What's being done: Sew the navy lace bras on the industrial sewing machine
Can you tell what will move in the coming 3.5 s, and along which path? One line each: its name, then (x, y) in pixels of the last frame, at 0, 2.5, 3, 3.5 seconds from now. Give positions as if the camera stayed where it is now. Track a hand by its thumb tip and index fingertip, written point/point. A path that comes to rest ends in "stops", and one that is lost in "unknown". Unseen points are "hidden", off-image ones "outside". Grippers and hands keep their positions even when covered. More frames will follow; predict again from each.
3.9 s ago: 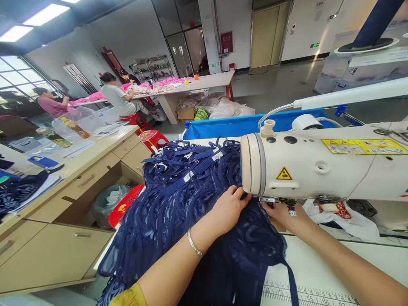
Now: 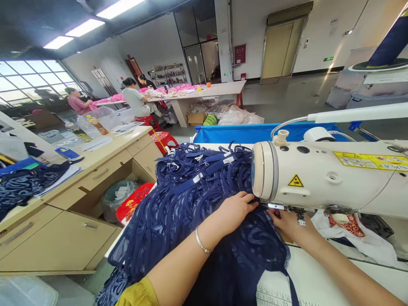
navy lace bra: (255, 244) (243, 240) (242, 240) (248, 241)
left hand: (249, 209)/(259, 204) (255, 217)/(247, 197) (248, 216)/(251, 204) (258, 210)/(259, 209)

